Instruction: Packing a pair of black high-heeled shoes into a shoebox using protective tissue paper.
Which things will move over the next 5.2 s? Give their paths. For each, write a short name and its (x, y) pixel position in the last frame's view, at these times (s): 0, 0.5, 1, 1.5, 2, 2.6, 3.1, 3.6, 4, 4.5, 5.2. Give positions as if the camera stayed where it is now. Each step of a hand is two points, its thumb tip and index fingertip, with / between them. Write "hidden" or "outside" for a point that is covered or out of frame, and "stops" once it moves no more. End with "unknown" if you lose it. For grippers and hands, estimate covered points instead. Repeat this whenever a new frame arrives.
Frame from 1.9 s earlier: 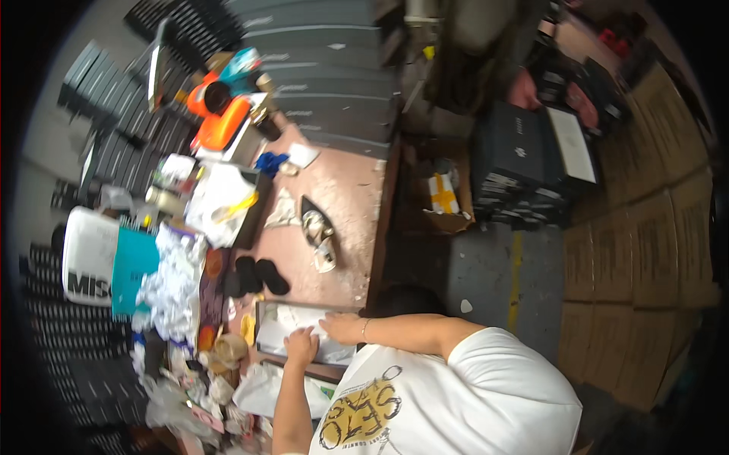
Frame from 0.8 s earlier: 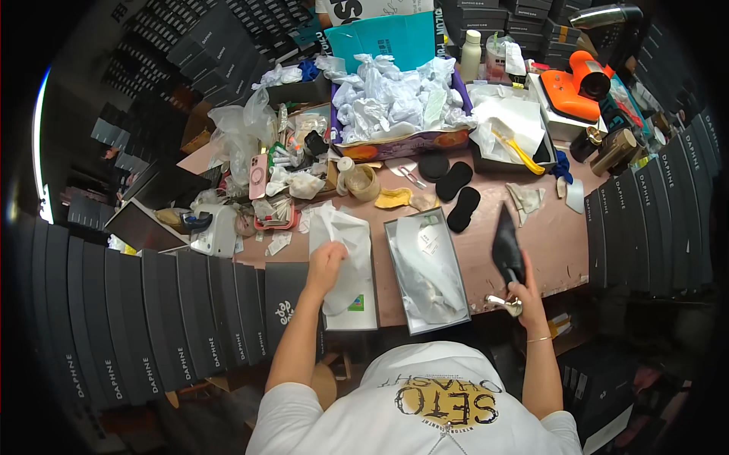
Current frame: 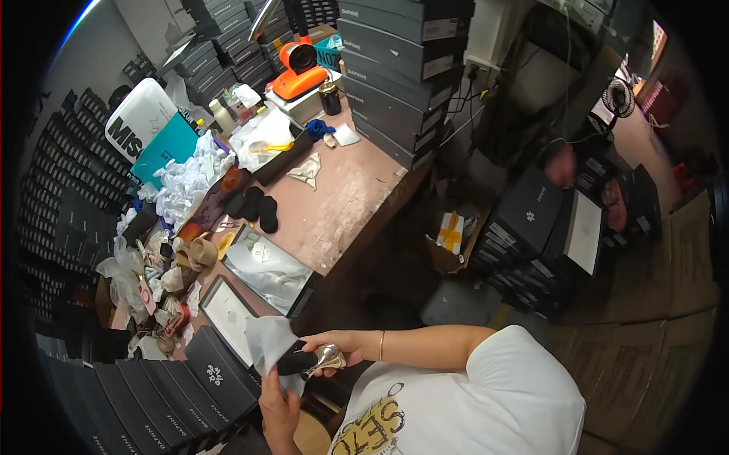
black high-heeled shoe: (308, 359) (363, 371) (407, 353) hidden hidden hidden hidden hidden hidden hidden hidden
white tissue shoe bag: (271, 345) (335, 360) (395, 316) (437, 319) (398, 300) (258, 343) (261, 255) (269, 265) hidden hidden hidden
grey shoebox base: (270, 272) (270, 272) (270, 272) (270, 272) (270, 272) (270, 272) (270, 272) (270, 272) (281, 274) (320, 212) (348, 174)
grey shoebox lid: (230, 318) (230, 318) (230, 318) (230, 318) (230, 318) (230, 318) (230, 318) (212, 301) (271, 268) (311, 203) (356, 154)
grey shoebox base: hidden hidden hidden hidden hidden hidden (215, 352) (215, 352) (215, 352) (215, 352) (239, 354)
grey shoebox lid: (216, 373) (216, 373) (216, 373) (216, 373) (216, 373) (216, 373) (216, 373) (216, 373) (216, 373) (216, 373) (242, 355)
left hand: (287, 394)/(272, 364) (326, 398)/(315, 369) (399, 390)/(409, 360) (479, 376)/(495, 348) (369, 357)/(345, 336) (242, 357)/(216, 320) (263, 284)/(254, 280) (238, 326)/(239, 323) (272, 295)/(270, 297) (305, 254)/(291, 238) (243, 365)/(241, 376)
right hand: (303, 348)/(294, 357) (373, 381)/(359, 368) (409, 338)/(392, 329) (428, 326)/(409, 323) (376, 343)/(359, 341) (295, 358)/(278, 331) (276, 261)/(279, 247) (283, 269)/(270, 258) (277, 254)/(287, 249) (341, 196)/(345, 190) (255, 328)/(255, 317)

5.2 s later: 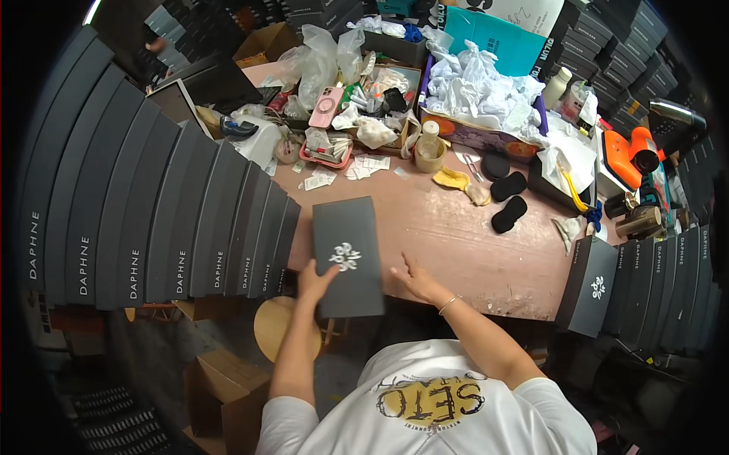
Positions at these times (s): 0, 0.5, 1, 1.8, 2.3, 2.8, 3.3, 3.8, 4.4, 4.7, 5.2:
grey shoebox base: (351, 263) (467, 282) (483, 272) (495, 235) stops
grey shoebox lid: (346, 256) (462, 238) (466, 249) (380, 245) stops
white tissue shoe bag: hidden hidden hidden (474, 256) (471, 247) (509, 248) (511, 275) (513, 257) (438, 252) (425, 254) (457, 238)
black high-heeled shoe: hidden hidden hidden hidden hidden hidden hidden hidden (448, 303) (431, 283) (447, 278)
white paper tags: hidden hidden hidden (455, 206) (441, 217) (403, 207) (416, 216) (472, 204) (468, 209) stops
left hand: (340, 269)/(320, 263) (428, 238)/(427, 237) (434, 268)/(415, 251) (421, 258)/(424, 229) (447, 276)/(447, 248) (464, 265)/(468, 245) (405, 199)/(409, 197) (474, 235)/(473, 224) (407, 216)/(435, 217) (389, 226)/(413, 225) (396, 206)/(419, 199)
right hand: (393, 269)/(400, 255) (504, 235)/(491, 249) (496, 261)/(489, 272) (484, 266)/(487, 246) (469, 251)/(474, 240) (534, 251)/(532, 238) (531, 287)/(527, 275) (535, 262)/(524, 252) (485, 289)/(482, 282) (503, 314)/(493, 308) (452, 289)/(458, 264)

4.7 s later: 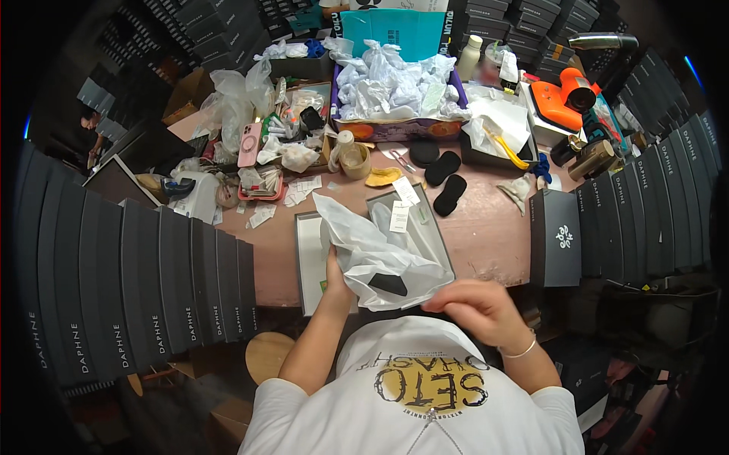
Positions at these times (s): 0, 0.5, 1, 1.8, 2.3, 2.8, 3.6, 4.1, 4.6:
white tissue shoe bag: (376, 257) (398, 234) (266, 172) (305, 209) stops
black high-heeled shoe: (388, 283) (401, 274) (414, 264) (379, 264) (377, 265) (372, 283) (387, 279) stops
white tissue paper wad: hidden hidden hidden (381, 267) (380, 203) stops
left hand: (333, 241)/(357, 233) (328, 222)/(351, 209) (218, 180)/(228, 179) (385, 296)/(395, 283) (361, 272)/(389, 265) (349, 238)/(362, 246) (371, 236)/(378, 235) (370, 236)/(380, 227) (370, 267)/(392, 262)
right hand: (450, 299)/(438, 296) (409, 284)/(407, 259) (461, 281)/(446, 261) (387, 277)/(389, 259) (355, 274)/(356, 255) (345, 267)/(361, 274) (381, 270)/(385, 271) (378, 258)/(373, 248) (401, 282)/(392, 265)

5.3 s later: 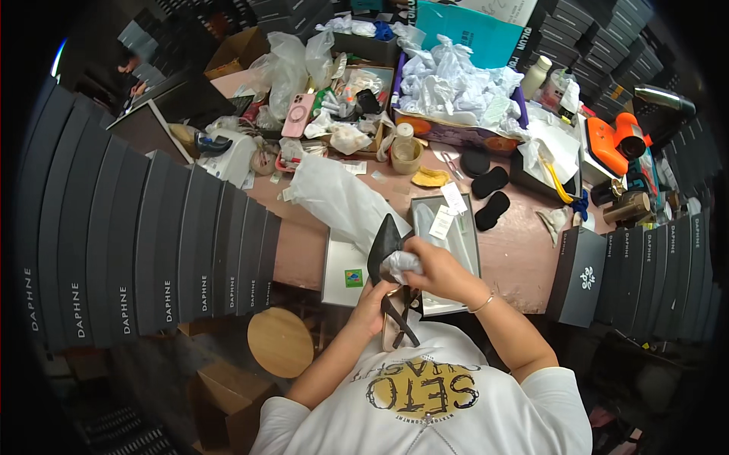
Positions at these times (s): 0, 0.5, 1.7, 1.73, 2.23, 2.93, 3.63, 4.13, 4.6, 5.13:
black high-heeled shoe: (393, 275) (423, 267) (411, 235) (406, 232) (365, 220) stops
white tissue shoe bag: (447, 243) (447, 243) (447, 243) (447, 243) (442, 246) (456, 247) (421, 243) (387, 285) (461, 227) (444, 251)
black high-heeled shoe: hidden hidden hidden hidden hidden hidden (442, 194) (462, 262) (549, 237) (445, 252)
white tissue paper wad: (400, 266) (420, 261) (404, 212) (398, 210) (357, 210) stops
white tissue paper wad: hidden hidden hidden hidden hidden hidden hidden hidden (545, 236) (449, 247)
left hand: (394, 282)/(396, 267) (418, 278)/(426, 274) (394, 226)/(422, 225) (385, 222)/(412, 222) (418, 261)/(410, 241) (419, 276)/(409, 237) (379, 245)/(394, 235) (373, 241)/(394, 244) (434, 285)/(438, 275) (428, 227)/(460, 252)
right hand: (408, 276)/(408, 254) (427, 275)/(425, 262) (557, 337)/(562, 330) (558, 339)/(564, 332) (431, 272)/(439, 255) (470, 265)/(477, 235) (409, 298)/(412, 295) (472, 274)/(469, 256) (569, 247)/(561, 247) (470, 248)/(484, 227)

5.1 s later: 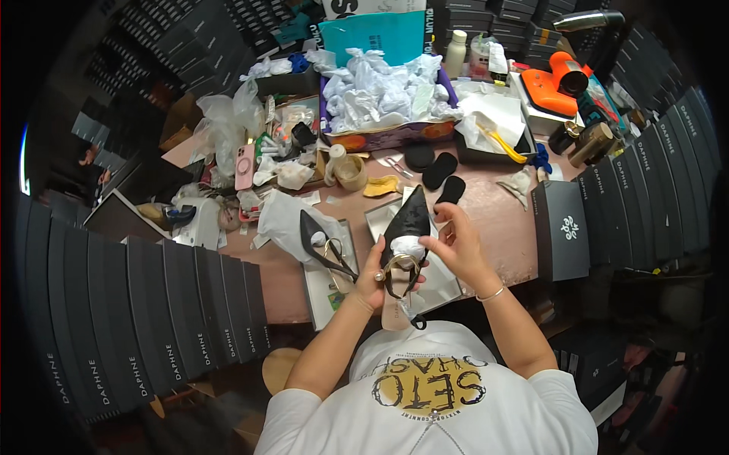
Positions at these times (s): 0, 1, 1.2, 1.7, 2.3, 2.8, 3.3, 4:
black high-heeled shoe: (404, 253) (367, 290) (367, 285) (378, 286) (385, 289) (381, 289) (390, 292) (398, 286)
left hand: (380, 235)/(420, 248) (360, 299)/(377, 291) (362, 300)/(377, 289) (351, 249)/(364, 251) (358, 243)/(366, 238) (363, 240)/(372, 244) (371, 243)/(382, 243) (375, 237)/(387, 234)
right hand: (423, 242)/(432, 217) (404, 261)/(402, 253) (376, 283)/(367, 279) (351, 290)/(364, 289) (398, 281)/(386, 268) (356, 267)/(370, 262) (369, 274)/(383, 273) (411, 307)/(397, 288)

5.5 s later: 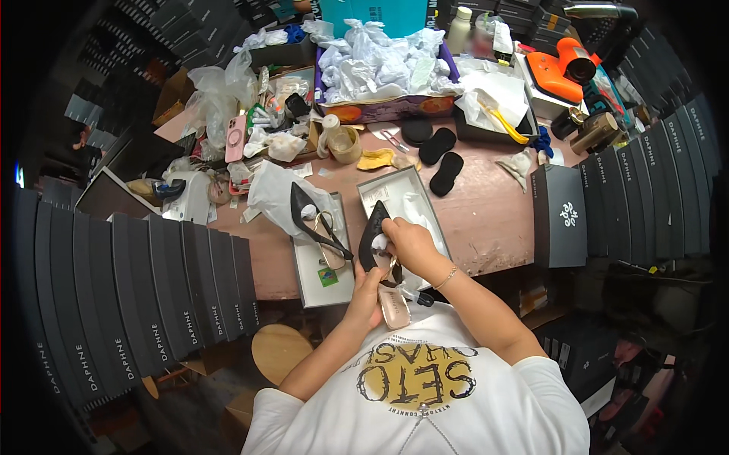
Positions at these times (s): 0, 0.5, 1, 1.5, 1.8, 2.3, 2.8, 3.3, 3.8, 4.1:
black high-heeled shoe: (382, 257) (370, 205) (426, 206) (408, 192) (326, 181) (394, 191) (363, 171) (407, 234) stops
white tissue paper wad: (379, 242) (370, 192) (428, 201) (410, 186) (318, 164) (394, 183) (363, 155) (413, 229) stops
left hand: (381, 268)/(374, 249) (381, 223)/(361, 205) (423, 225)/(410, 202) (405, 215)/(390, 189) (343, 190)/(334, 181) (395, 213)/(382, 187) (362, 188)/(359, 175) (383, 233)/(378, 222) (390, 279)/(383, 268) (379, 276)/(379, 272)
right hand: (389, 243)/(392, 233) (408, 273)/(419, 274) (437, 269)/(430, 283) (416, 261)/(423, 246) (426, 283)/(426, 286) (415, 250)/(410, 266) (433, 262)/(422, 259) (394, 257)/(396, 265) (391, 265)/(390, 270) (389, 263)/(388, 267)

